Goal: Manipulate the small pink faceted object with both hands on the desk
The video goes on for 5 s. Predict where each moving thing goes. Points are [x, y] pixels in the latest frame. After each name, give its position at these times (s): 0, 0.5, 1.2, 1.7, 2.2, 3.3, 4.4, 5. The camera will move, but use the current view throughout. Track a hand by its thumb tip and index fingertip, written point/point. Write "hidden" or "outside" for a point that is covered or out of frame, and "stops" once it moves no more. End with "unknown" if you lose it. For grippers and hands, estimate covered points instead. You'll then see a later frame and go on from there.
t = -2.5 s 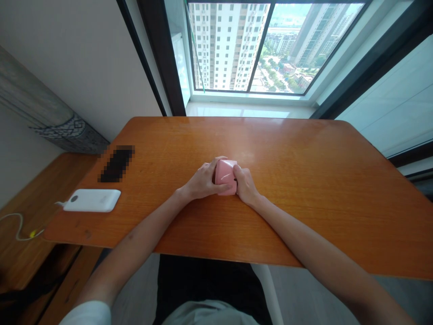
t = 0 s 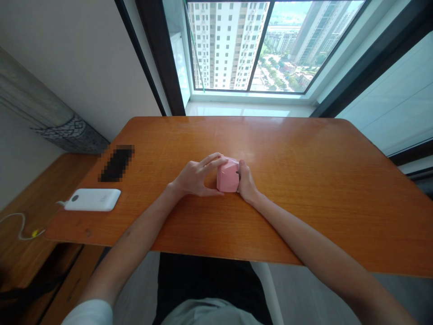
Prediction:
right hand: [240, 159]/[230, 177] [236, 161]/[232, 182] [235, 159]/[228, 178] [237, 158]/[229, 177] [234, 162]/[233, 181] [234, 162]/[231, 179] [231, 161]/[228, 177] [225, 168]/[232, 184]

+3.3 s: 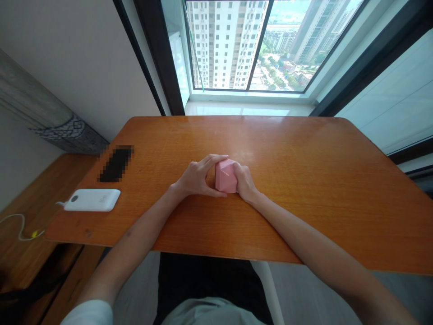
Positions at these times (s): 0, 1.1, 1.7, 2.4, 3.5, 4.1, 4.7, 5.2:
right hand: [233, 161]/[231, 179] [230, 161]/[227, 177] [225, 167]/[231, 183] [227, 169]/[228, 181] [231, 166]/[231, 182] [235, 161]/[232, 180] [233, 161]/[231, 180] [230, 167]/[230, 182]

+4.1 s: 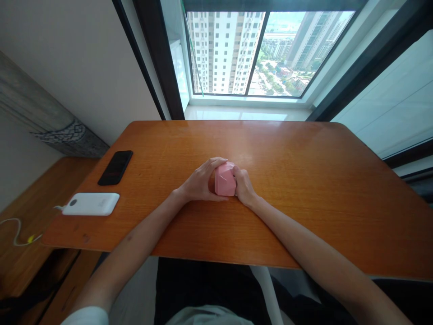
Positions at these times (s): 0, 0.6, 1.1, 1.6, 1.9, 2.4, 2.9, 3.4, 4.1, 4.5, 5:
right hand: [233, 165]/[230, 184] [231, 165]/[230, 184] [228, 171]/[229, 186] [232, 164]/[230, 184] [231, 167]/[230, 185] [231, 166]/[230, 185] [227, 174]/[230, 188] [232, 166]/[230, 186] [232, 165]/[230, 185] [229, 173]/[232, 190] [231, 171]/[231, 187]

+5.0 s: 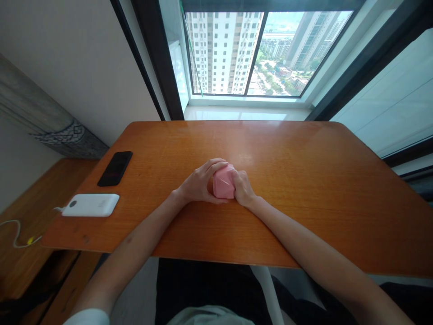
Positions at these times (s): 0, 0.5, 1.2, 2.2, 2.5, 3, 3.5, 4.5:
left hand: [226, 204]/[228, 165] [224, 206]/[226, 160] [225, 201]/[225, 159] [225, 209]/[229, 165] [227, 203]/[228, 165] [226, 207]/[229, 163] [225, 200]/[224, 156] [227, 205]/[231, 165]

